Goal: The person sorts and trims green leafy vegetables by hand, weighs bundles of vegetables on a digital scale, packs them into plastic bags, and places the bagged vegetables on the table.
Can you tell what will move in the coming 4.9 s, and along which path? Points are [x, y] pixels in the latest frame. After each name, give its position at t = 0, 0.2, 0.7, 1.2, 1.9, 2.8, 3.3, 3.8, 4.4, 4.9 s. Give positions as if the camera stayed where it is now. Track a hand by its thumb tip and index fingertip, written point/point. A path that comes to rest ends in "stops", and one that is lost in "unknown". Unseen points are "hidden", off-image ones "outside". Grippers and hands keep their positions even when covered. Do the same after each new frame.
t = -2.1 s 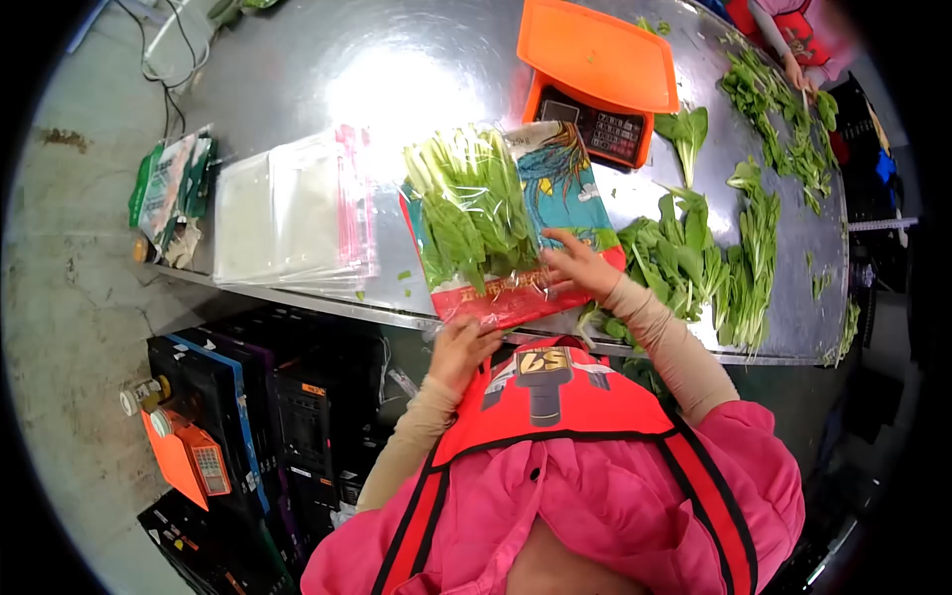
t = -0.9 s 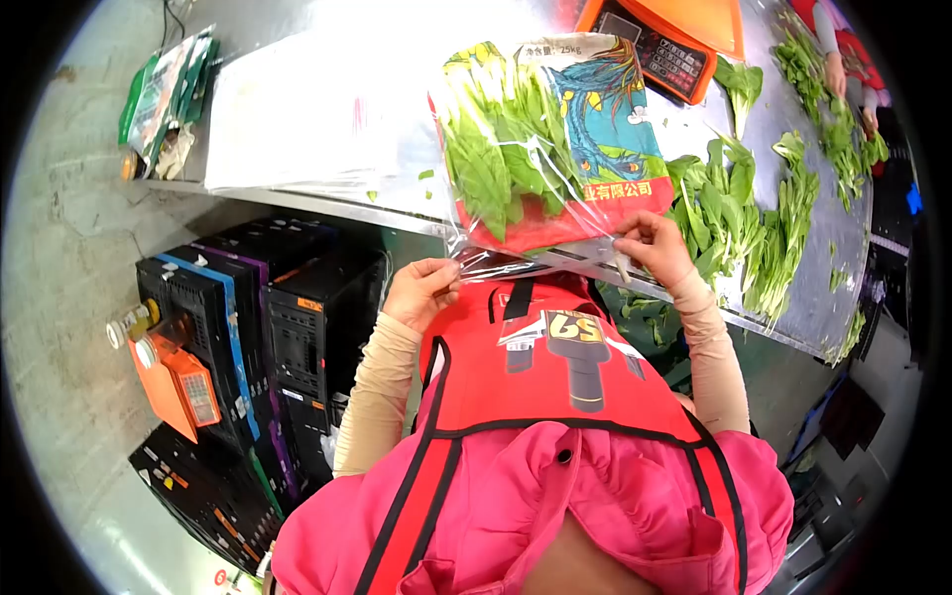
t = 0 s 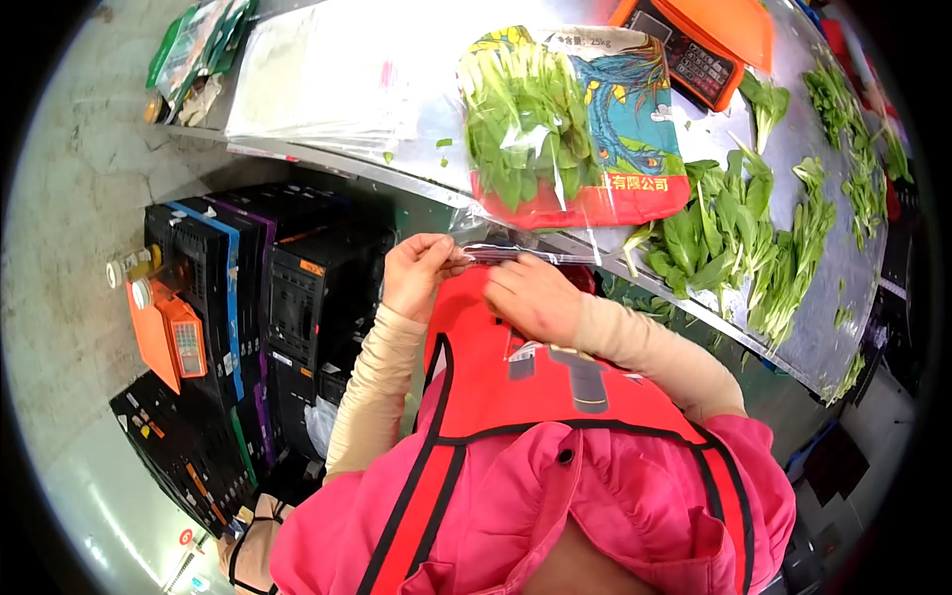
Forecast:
clear plastic bag of leafy greens: [525, 128] [527, 129] [524, 131] [527, 132] [529, 138] [521, 139] [514, 139] [482, 47] [445, 27] outside
left hand: [449, 242]/[456, 247] [457, 247]/[463, 252] [457, 251]/[465, 253] [440, 250]/[435, 222] [487, 248]/[505, 241] [449, 154]/[450, 166] [463, 156]/[448, 152] [463, 101]/[488, 81] [392, 12]/[402, 8] outside
right hand: [503, 302]/[505, 294] [541, 283]/[548, 276] [473, 266]/[484, 260] [648, 340]/[647, 328] [606, 228]/[601, 222] [598, 139]/[599, 148] [569, 146]/[582, 137] outside [516, 1]/outside [507, 30]/[518, 9]

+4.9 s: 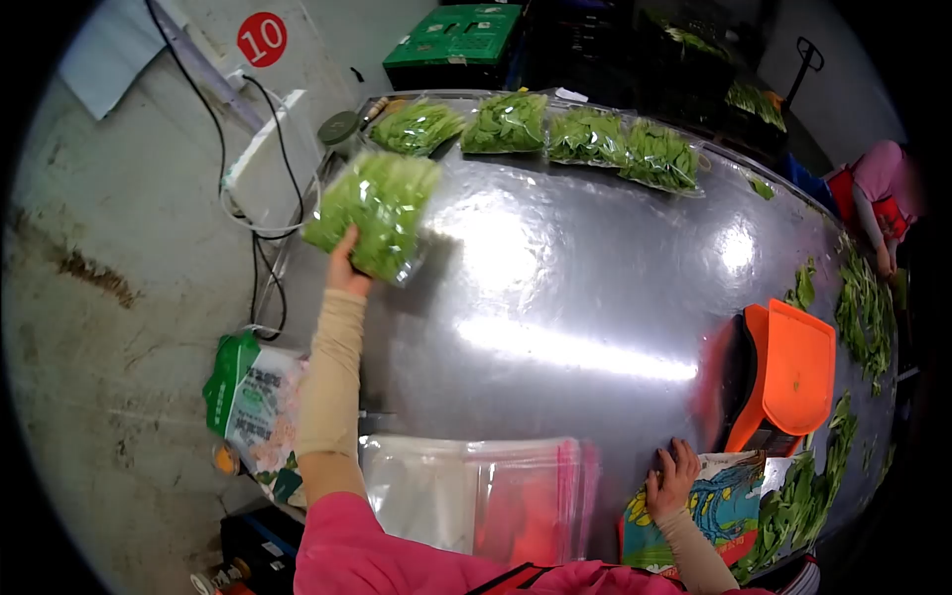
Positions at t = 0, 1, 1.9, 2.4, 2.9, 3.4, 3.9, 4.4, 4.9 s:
clear plastic bag of leafy greens: [373, 213] [363, 105] [372, 111] stops
loose bok choy leaves with thin stem: hidden hidden hidden hidden [800, 459] [800, 459] [800, 459] [796, 479] [803, 499]
left hand: [353, 229]/[362, 220] [343, 116]/[346, 115] [447, 285]/[443, 272] unknown
right hand: [654, 476]/[665, 452] [656, 474]/[665, 454] [656, 474]/[667, 455] [648, 470]/[661, 452] [787, 511]/[793, 503] [798, 536]/[803, 530] [785, 526]/[789, 526] [804, 527]/[801, 526] [799, 542]/[800, 536]

